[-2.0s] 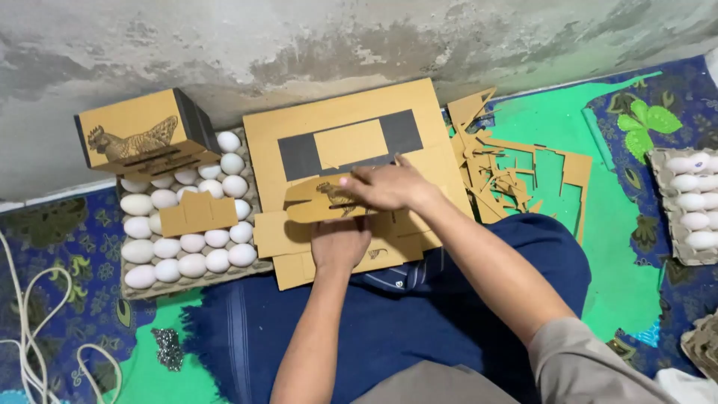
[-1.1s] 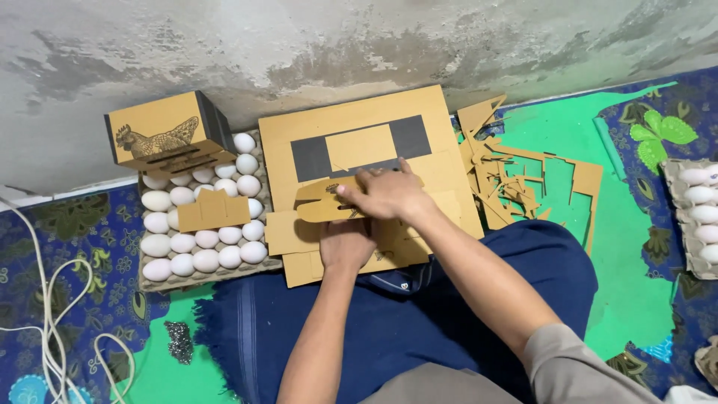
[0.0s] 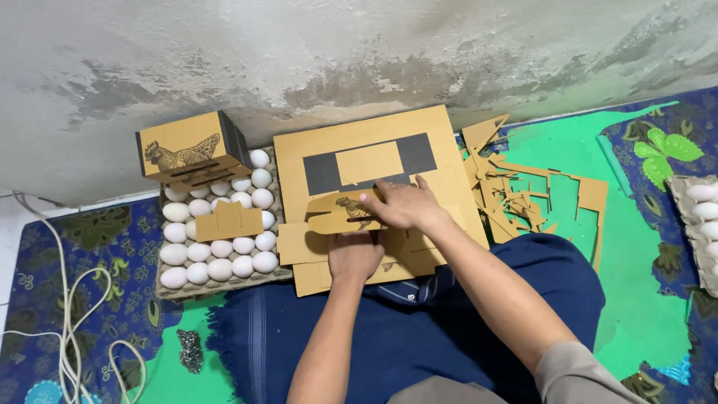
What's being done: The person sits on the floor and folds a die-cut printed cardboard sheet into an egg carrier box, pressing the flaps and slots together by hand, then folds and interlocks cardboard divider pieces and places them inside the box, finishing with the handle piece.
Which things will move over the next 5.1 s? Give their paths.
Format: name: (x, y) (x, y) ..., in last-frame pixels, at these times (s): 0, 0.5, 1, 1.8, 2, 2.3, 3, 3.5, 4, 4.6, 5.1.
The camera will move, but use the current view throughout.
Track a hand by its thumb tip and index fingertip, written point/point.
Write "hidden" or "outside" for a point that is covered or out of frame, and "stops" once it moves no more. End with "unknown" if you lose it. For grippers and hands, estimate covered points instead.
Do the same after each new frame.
die-cut brown cardboard box blank: (365, 221) (366, 217) (373, 212) (363, 199) (365, 192) (362, 191) (364, 193) (362, 194) (361, 190) stops
left hand: (370, 234)/(372, 250) (371, 238)/(368, 252) (382, 230)/(365, 201) (380, 232)/(360, 201) (379, 241)/(365, 210) (384, 245)/(364, 214) (387, 241)/(371, 211) (394, 275)/(387, 237) (391, 255)/(383, 244) (390, 236)/(370, 231) (355, 248)/(323, 230)
right hand: (364, 195)/(381, 185) (340, 202)/(355, 189) (445, 160)/(440, 145) (393, 209)/(400, 181) (393, 201)/(408, 172) (404, 190)/(413, 167) (408, 212)/(418, 189) (408, 213)/(417, 188) (427, 200)/(424, 189) (418, 239)/(420, 221) (418, 238)/(420, 233)

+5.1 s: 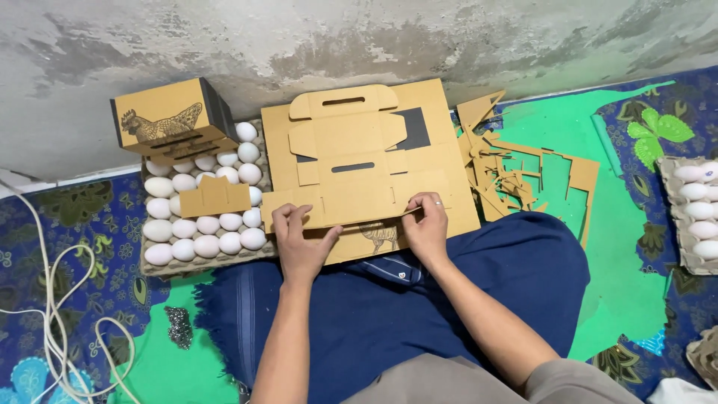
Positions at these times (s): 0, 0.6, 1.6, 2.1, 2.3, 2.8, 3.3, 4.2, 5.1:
left hand: (345, 227)/(311, 208) (338, 229)/(306, 218) (330, 219)/(324, 200) (327, 215)/(326, 210) (332, 215)/(348, 210) (380, 221)/(385, 207) (341, 208)/(326, 194) (338, 226)/(336, 205) (341, 224)/(319, 204)
right hand: (409, 216)/(410, 212) (409, 212)/(418, 201) (394, 220)/(398, 197) stops

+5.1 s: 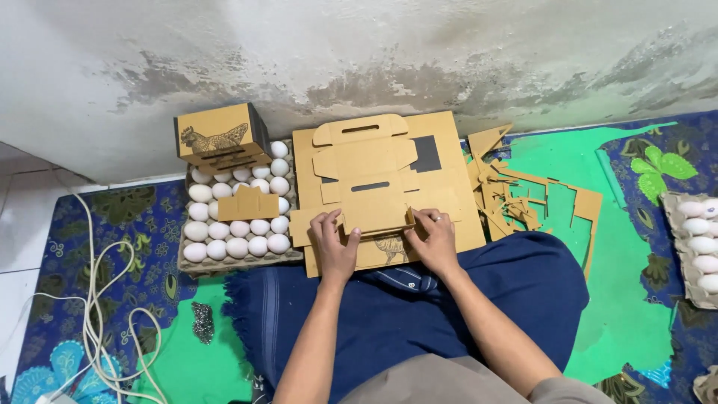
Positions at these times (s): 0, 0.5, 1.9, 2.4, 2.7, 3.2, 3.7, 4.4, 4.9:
left hand: (359, 230)/(341, 212) (359, 228)/(346, 215) (359, 227)/(363, 215) (383, 230)/(387, 217) (399, 228)/(391, 216) (409, 223)/(380, 212) (416, 222)/(384, 209) stops
right hand: (406, 233)/(409, 213) (406, 231)/(410, 213) (407, 230)/(410, 212) (406, 231)/(409, 211) (405, 232)/(408, 214) (407, 231)/(407, 215) (406, 235)/(406, 214) (400, 164)/(412, 146) (408, 178)/(409, 157)

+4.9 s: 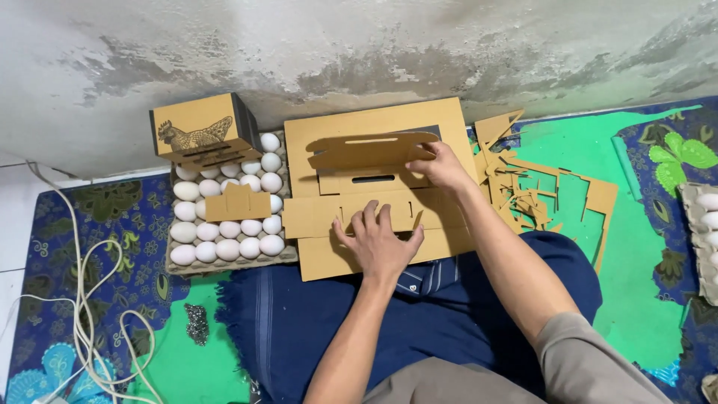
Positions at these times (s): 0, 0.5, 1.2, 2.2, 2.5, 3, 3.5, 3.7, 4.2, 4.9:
die-cut brown cardboard box blank: (372, 182) (374, 184) (376, 184) (375, 188) (375, 187) (376, 191) (378, 207) (377, 205) (378, 204) (376, 213)
left hand: (421, 223)/(388, 210) (420, 223)/(389, 208) (422, 223)/(389, 212) (359, 218)/(333, 194) (346, 205)/(321, 180) (340, 192)/(336, 181) (338, 205)/(342, 198) (325, 208)/(339, 200) (326, 212)/(340, 200) (325, 215)/(335, 205)
right hand: (410, 169)/(411, 146) (412, 165)/(410, 154) (416, 174)/(417, 169) (410, 198)/(423, 176) (413, 198)/(424, 177) (409, 198)/(418, 180) (418, 190)/(417, 186) (418, 190)/(417, 188) (422, 202)/(416, 196) (427, 196)/(414, 182)

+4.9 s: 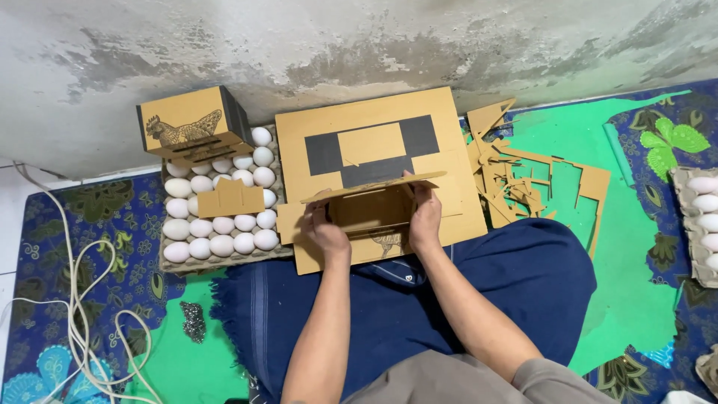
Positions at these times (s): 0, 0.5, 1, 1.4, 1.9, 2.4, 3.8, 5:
left hand: (318, 208)/(327, 198) (314, 204)/(329, 196) (313, 198)/(312, 185) (332, 210)/(327, 186) (337, 192)/(335, 187) (339, 191)/(335, 189) stops
right hand: (420, 186)/(406, 173) (419, 185)/(407, 182) (416, 183)/(421, 169) (425, 183)/(421, 172) (434, 185)/(438, 171) (407, 209)/(411, 190) (432, 204)/(450, 169) (415, 206)/(422, 190)

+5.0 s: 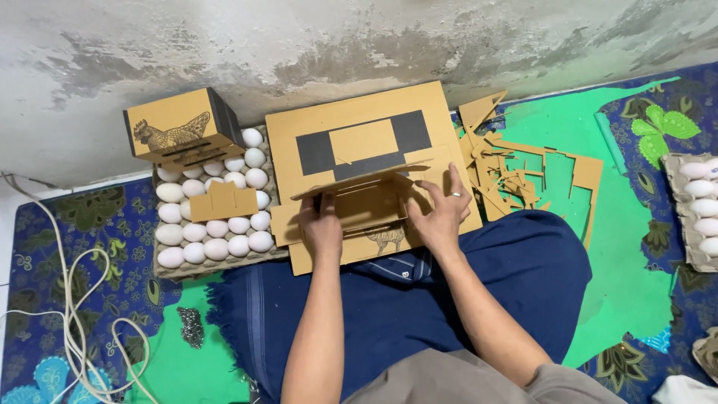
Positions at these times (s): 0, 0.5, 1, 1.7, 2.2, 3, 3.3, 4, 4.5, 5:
die-cut brown cardboard box blank: (365, 199) (365, 199) (366, 195) (365, 193) (364, 198) (379, 193) (385, 193) (393, 194) stops
left hand: (331, 194)/(327, 194) (331, 192)/(327, 194) (332, 192)/(328, 192) (328, 193)/(325, 191) (331, 200)/(333, 194) (354, 189)/(362, 168) (364, 187)/(373, 165) (377, 198)/(386, 170) (378, 198)/(387, 170) (372, 195)/(381, 171)
right hand: (409, 203)/(416, 186) (428, 194)/(441, 179) (409, 205)/(421, 190) (421, 208)/(432, 193) (398, 211)/(407, 194) (409, 193)/(419, 178) (408, 194)/(416, 175) (412, 193)/(417, 201) (416, 195)/(417, 202) (411, 192)/(425, 188)

